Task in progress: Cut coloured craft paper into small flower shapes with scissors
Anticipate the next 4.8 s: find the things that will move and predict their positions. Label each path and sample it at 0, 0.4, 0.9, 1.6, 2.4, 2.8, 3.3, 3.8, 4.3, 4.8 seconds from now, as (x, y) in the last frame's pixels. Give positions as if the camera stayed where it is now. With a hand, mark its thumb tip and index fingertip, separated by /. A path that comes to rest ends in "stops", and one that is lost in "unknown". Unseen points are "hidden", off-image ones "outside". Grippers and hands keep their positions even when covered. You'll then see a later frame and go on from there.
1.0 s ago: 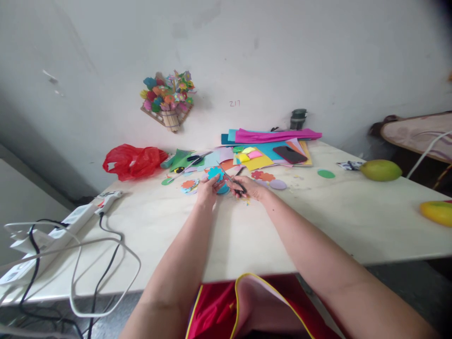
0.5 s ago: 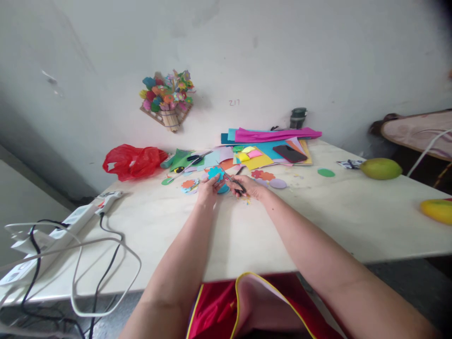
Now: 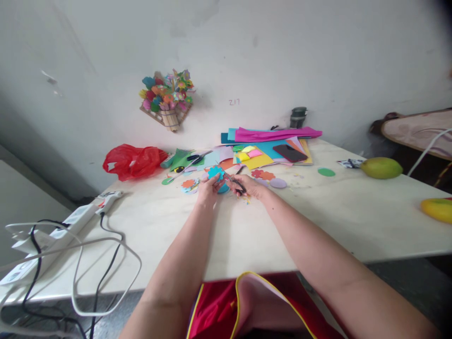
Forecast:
right hand: (223, 184)/(230, 186) (223, 184)/(230, 186) (225, 185)/(230, 186) (229, 185)/(235, 189) (230, 189)/(236, 190) stops

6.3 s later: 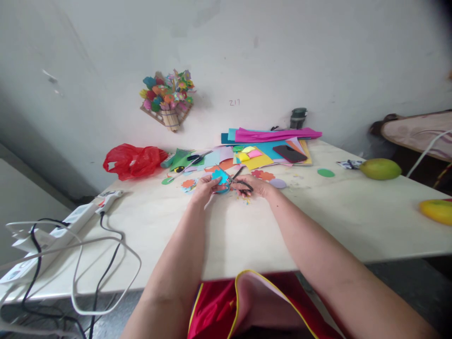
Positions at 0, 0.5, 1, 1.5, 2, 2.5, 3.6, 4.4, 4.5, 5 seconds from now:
black-handled scissors: (236, 182) (236, 182) (236, 182) (236, 182) (236, 182) (237, 182) (237, 182) (236, 172) stops
blue paper flower: (220, 177) (220, 177) (221, 178) (222, 179) (223, 180) (225, 181) (225, 180) (231, 188) (229, 187) (224, 184)
left hand: (223, 178)/(221, 179) (223, 179)/(221, 179) (223, 180)/(221, 180) (225, 179)/(223, 179) (225, 179)/(223, 181) (223, 179)/(220, 182) (224, 179)/(220, 183) (230, 187)/(225, 188) (230, 186)/(225, 187) (226, 182)/(224, 182)
right hand: (229, 189)/(234, 189) (229, 190)/(235, 190) (228, 190)/(234, 189) (227, 189)/(234, 188) (228, 190)/(234, 189) (229, 190)/(234, 188) (227, 191)/(233, 188) (232, 181)/(233, 175) stops

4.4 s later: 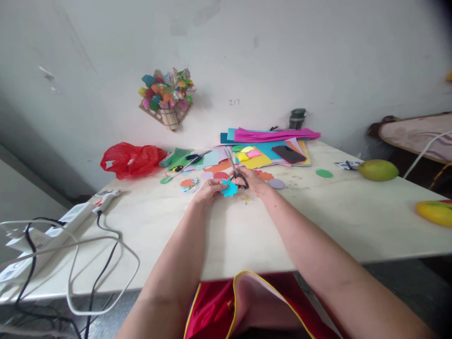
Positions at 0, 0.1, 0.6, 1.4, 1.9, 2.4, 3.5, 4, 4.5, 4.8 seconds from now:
blue paper flower: (230, 188) (228, 187) (223, 183) (224, 183) (226, 186) (224, 183) (219, 177) (221, 179) stops
left hand: (229, 187)/(224, 188) (228, 186)/(224, 187) (225, 181)/(223, 182) (226, 183)/(223, 183) (228, 186)/(227, 186) (227, 183)/(225, 182) (222, 179)/(221, 178) stops
right hand: (231, 181)/(232, 175) (231, 181)/(232, 175) (230, 183)/(231, 176) (230, 181)/(232, 173) (231, 178)/(235, 171) (230, 181)/(232, 174) (224, 174)/(231, 177) (232, 178)/(236, 180) (236, 179)/(234, 174) (236, 181)/(234, 172)

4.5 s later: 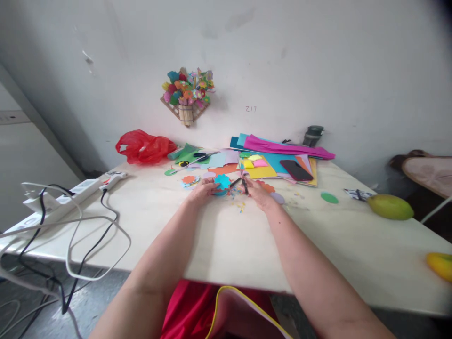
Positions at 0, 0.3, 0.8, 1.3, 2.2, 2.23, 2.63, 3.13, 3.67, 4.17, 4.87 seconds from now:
black-handled scissors: (243, 180) (242, 181) (246, 187) (247, 188) (240, 193) (240, 192) (238, 193) (246, 188) (242, 188) stops
blue paper flower: (222, 182) (224, 182) (227, 189) (228, 190) (219, 179) (218, 179) (220, 179) (197, 171) (190, 176) (191, 180) (191, 180)
left hand: (221, 185)/(223, 184) (223, 185)/(224, 184) (227, 189)/(225, 190) (228, 191)/(225, 192) (222, 179)/(220, 179) (221, 179)/(219, 179) (220, 179)/(218, 181) (198, 170)/(193, 175) (185, 176)/(185, 179) (187, 176)/(186, 175) (226, 195)/(220, 185)
right hand: (236, 186)/(236, 180) (236, 187)/(237, 178) (234, 185)/(237, 178) (233, 188)/(237, 181) (232, 187)/(235, 191) (232, 187)/(235, 192) (230, 190)/(234, 193) (233, 184)/(238, 187) (231, 185)/(235, 188) (233, 190)/(237, 189) (242, 190)/(245, 188)

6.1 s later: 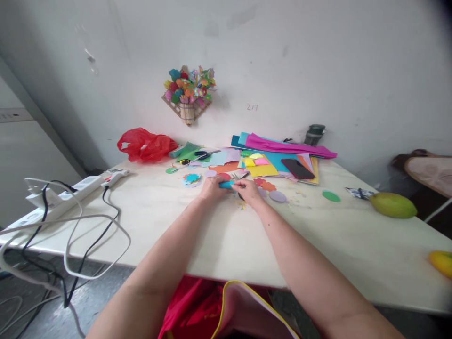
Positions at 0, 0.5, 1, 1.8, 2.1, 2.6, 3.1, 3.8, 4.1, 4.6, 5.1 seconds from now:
lavender paper flower: hidden hidden hidden hidden hidden (260, 189) (239, 175) (231, 181) stops
left hand: (231, 190)/(229, 182) (232, 182)/(227, 187) (230, 177)/(229, 183) (231, 178)/(226, 181) (231, 179)/(227, 182) (231, 181)/(227, 183) (231, 179)/(228, 181) (231, 185)/(228, 185) stops
right hand: (231, 185)/(231, 186) (233, 182)/(236, 188) (261, 179)/(261, 181) (259, 194)/(259, 188) (258, 194)/(256, 189) (259, 193)/(260, 192) (241, 173)/(243, 177) (234, 179)/(236, 181) stops

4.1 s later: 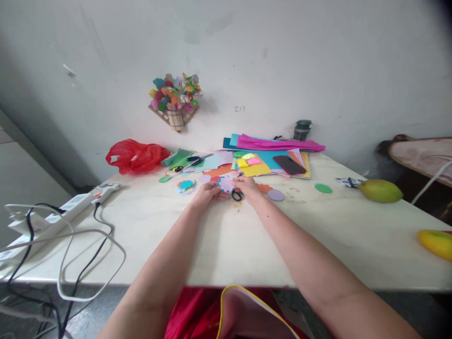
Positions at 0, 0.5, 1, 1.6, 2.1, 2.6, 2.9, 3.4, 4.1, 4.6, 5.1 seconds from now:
left hand: (225, 188)/(224, 187) (224, 189)/(222, 189) (226, 187)/(221, 189) (223, 185)/(218, 188) (225, 187)/(221, 189) (226, 187)/(222, 190) (226, 187)/(222, 190) (226, 187)/(221, 191) (225, 186)/(219, 191) (215, 178)/(217, 187) (225, 188)/(223, 188)

